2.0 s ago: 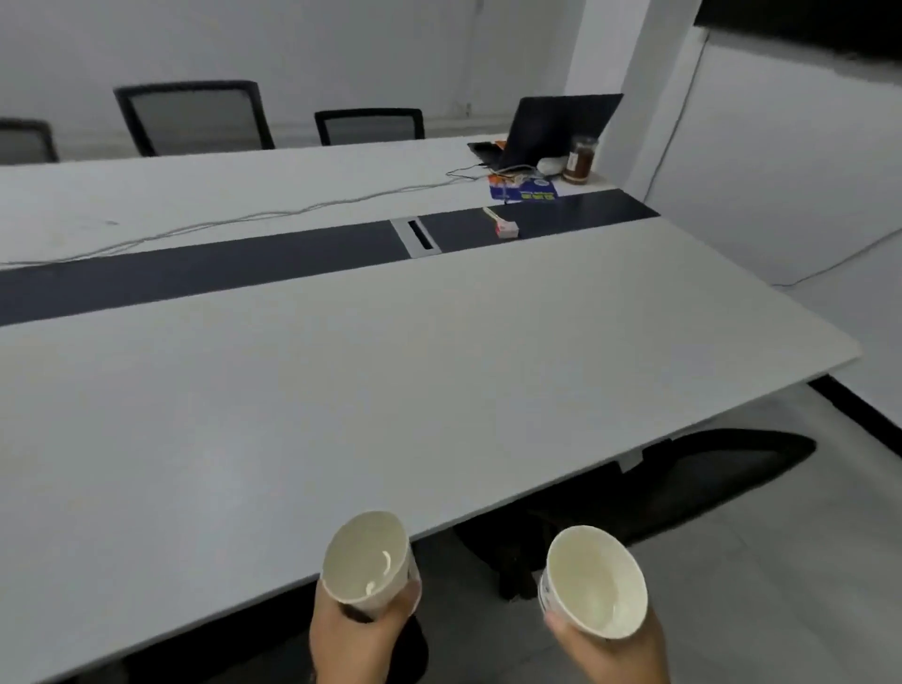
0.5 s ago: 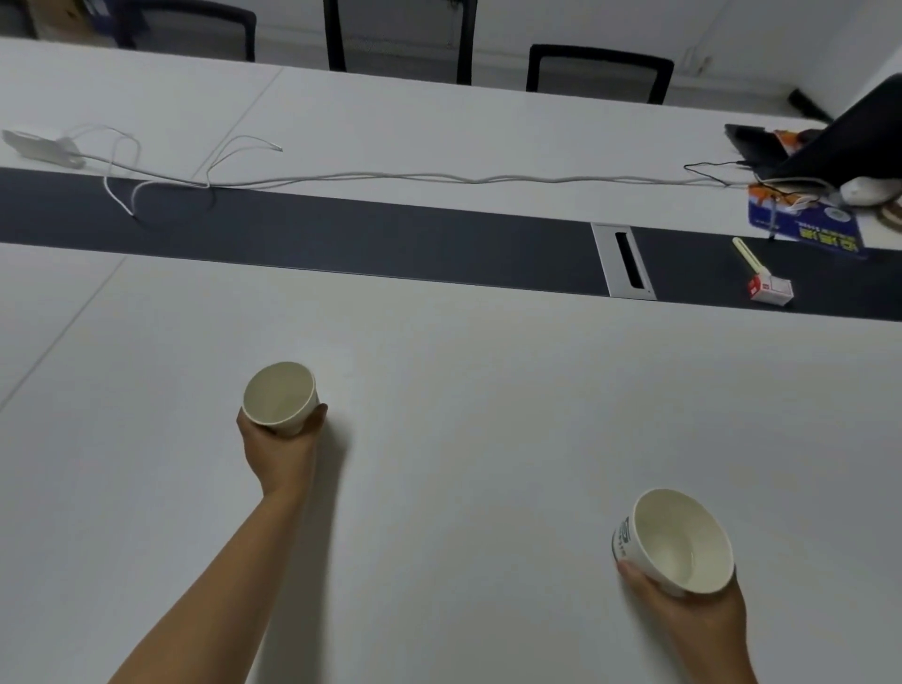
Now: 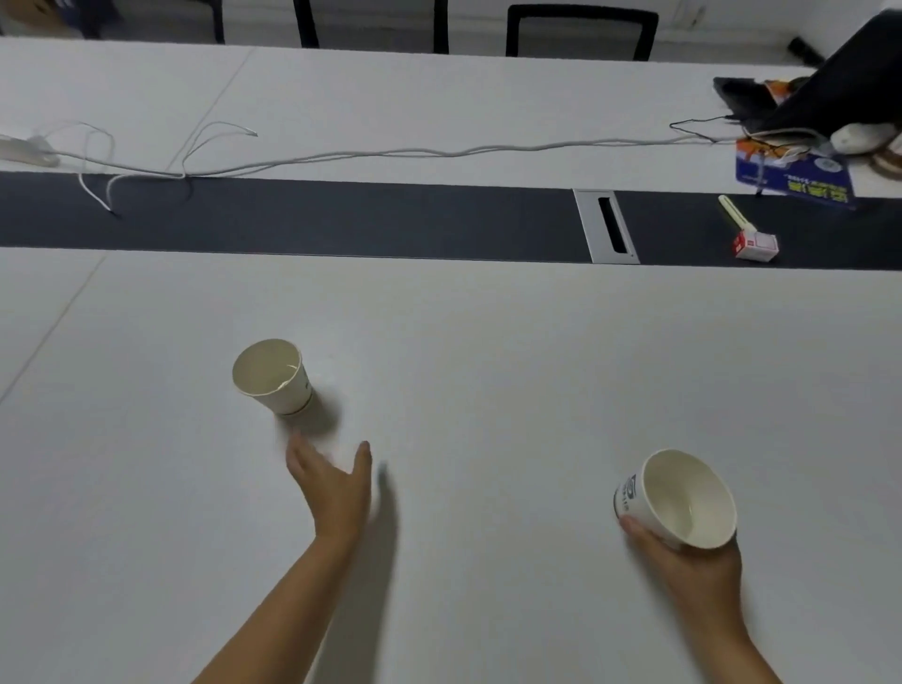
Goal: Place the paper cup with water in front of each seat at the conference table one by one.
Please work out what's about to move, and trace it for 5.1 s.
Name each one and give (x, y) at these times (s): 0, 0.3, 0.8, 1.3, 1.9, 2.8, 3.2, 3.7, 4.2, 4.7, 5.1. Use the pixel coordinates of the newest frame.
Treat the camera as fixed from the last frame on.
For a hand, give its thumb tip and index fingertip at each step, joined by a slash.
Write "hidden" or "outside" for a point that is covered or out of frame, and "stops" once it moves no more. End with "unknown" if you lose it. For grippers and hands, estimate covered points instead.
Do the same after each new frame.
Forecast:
white paper cup with water: (678, 501) (778, 471) (881, 401) (866, 372) (869, 378) hidden hidden hidden hidden hidden hidden
left hand: (364, 446)/(303, 431) (573, 467)/(542, 422) (614, 463)/(589, 421) (633, 466)/(587, 422) (614, 484)/(601, 451) unknown
right hand: (621, 525)/(669, 488) (703, 487)/(760, 457) (798, 412)/(857, 395) (792, 386)/(846, 371) (792, 504)/(828, 470) unknown

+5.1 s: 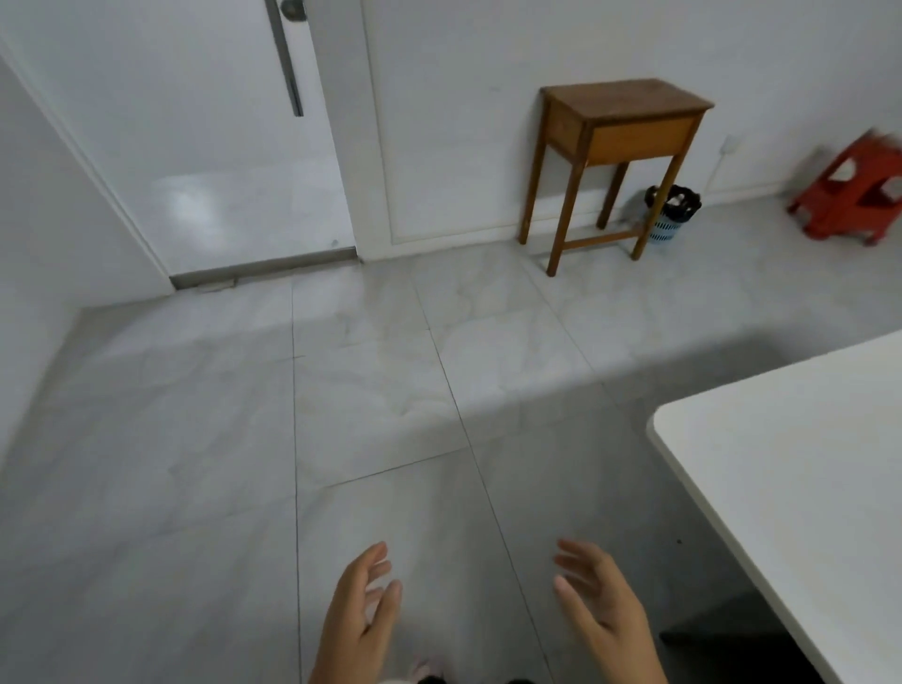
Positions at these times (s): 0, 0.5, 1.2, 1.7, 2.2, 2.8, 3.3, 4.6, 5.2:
left hand: (390, 589)/(391, 552) (471, 316)/(469, 301) (594, 206)/(604, 195) (751, 200)/(766, 189) outside outside outside outside outside
right hand: (551, 594)/(550, 556) (582, 331)/(586, 313) (649, 233)/(659, 206) (804, 226)/(825, 213) outside outside outside outside outside

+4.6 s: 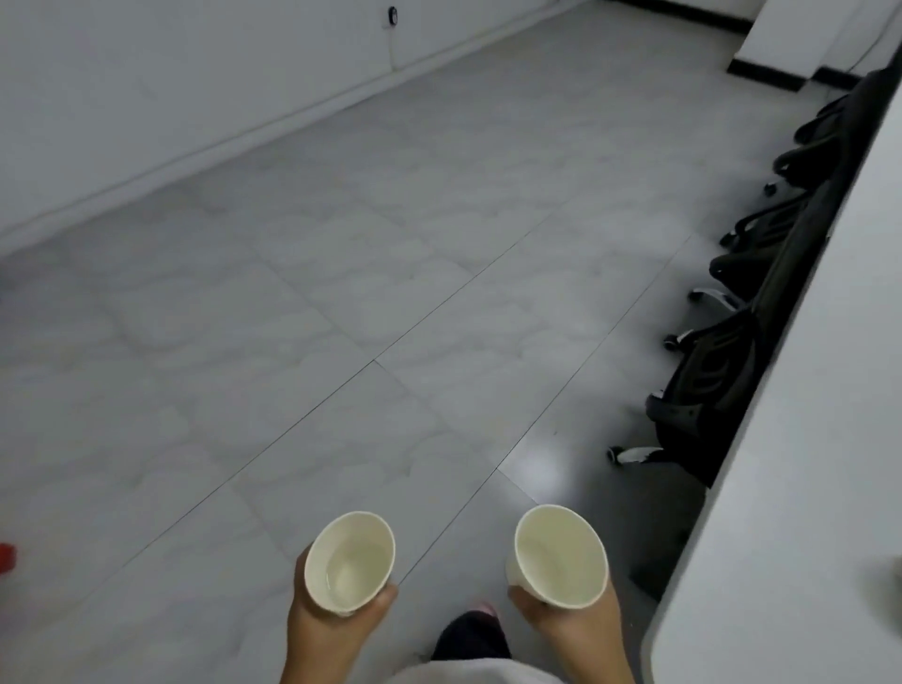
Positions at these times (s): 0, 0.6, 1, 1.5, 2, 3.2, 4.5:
white paper cup with water: (350, 564) (426, 285) (536, 166) (642, 148) (800, 120) outside outside
white paper cup with water: (558, 558) (584, 302) (631, 212) (705, 177) (867, 127) outside outside
left hand: (405, 589)/(339, 542) (447, 319)/(422, 274) (545, 200)/(535, 161) (637, 173)/(655, 146) (785, 148)/(810, 111) outside outside
right hand: (496, 593)/(536, 535) (541, 325)/(574, 298) (587, 223)/(630, 213) (666, 189)/(710, 169) (815, 134)/(873, 135) outside outside

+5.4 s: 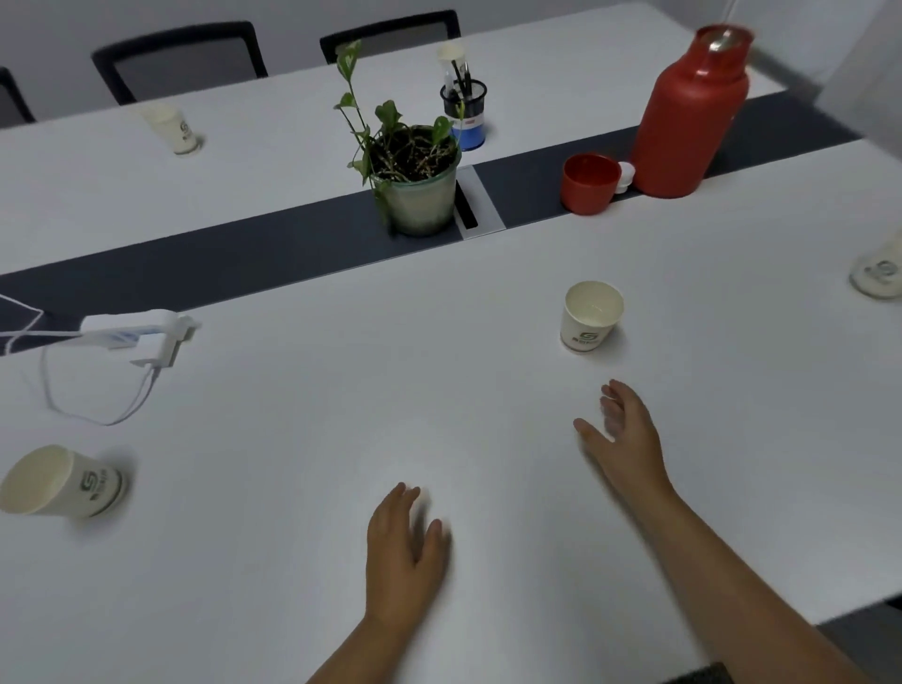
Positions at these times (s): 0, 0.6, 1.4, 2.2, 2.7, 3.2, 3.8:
left hand: (433, 521)/(419, 488) outside outside outside outside outside outside
right hand: (574, 422)/(602, 381) outside unknown

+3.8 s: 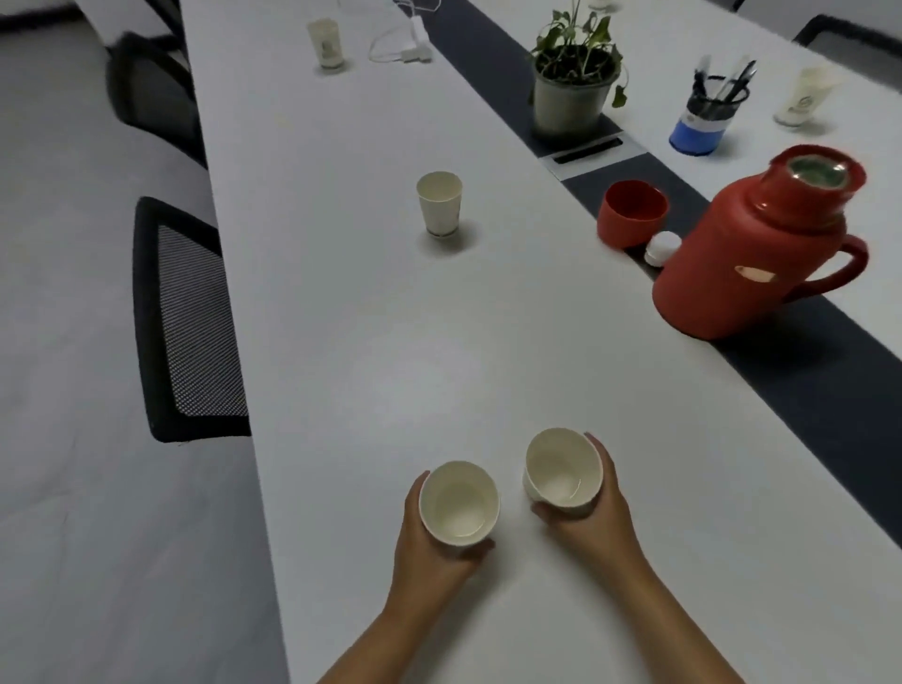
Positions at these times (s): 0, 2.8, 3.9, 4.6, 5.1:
white paper cup with water: (459, 505) outside outside outside outside
white paper cup with water: (562, 471) outside outside outside outside
left hand: (487, 547)/(441, 471) outside outside outside outside
right hand: (528, 510)/(572, 433) outside outside outside outside

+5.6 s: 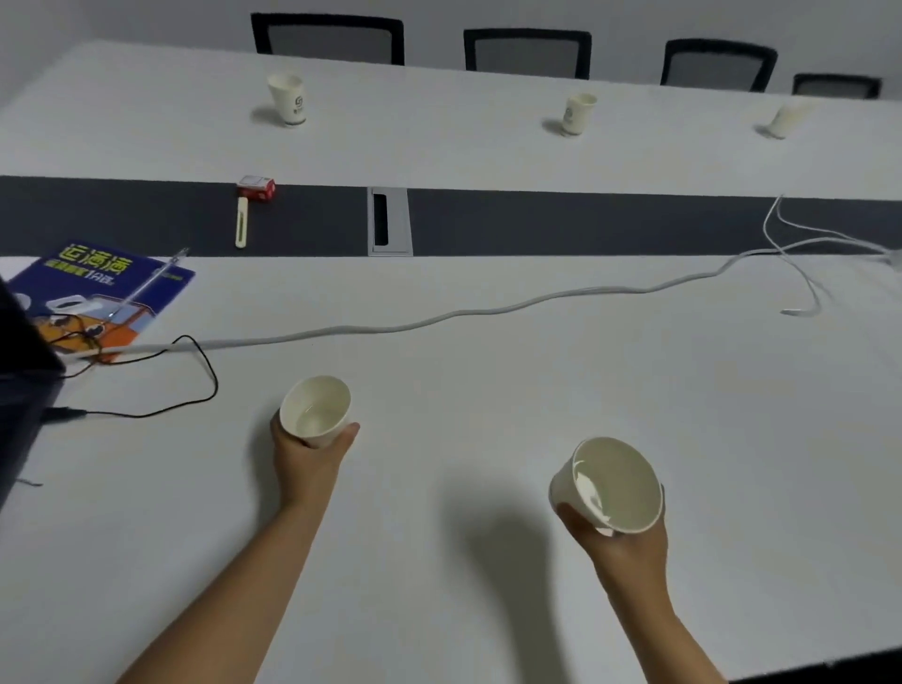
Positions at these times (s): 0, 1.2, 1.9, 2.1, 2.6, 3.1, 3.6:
white paper cup with water: (609, 487) (735, 383) (732, 389) (732, 389) (732, 389) hidden hidden
left hand: (354, 430)/(299, 405) (592, 476)/(537, 483) (596, 525)/(581, 476) (603, 558)/(599, 507) outside outside outside
right hand: (546, 509)/(609, 465) (700, 399)/(738, 377) (746, 438)/(775, 418) (788, 456)/(804, 436) outside unknown

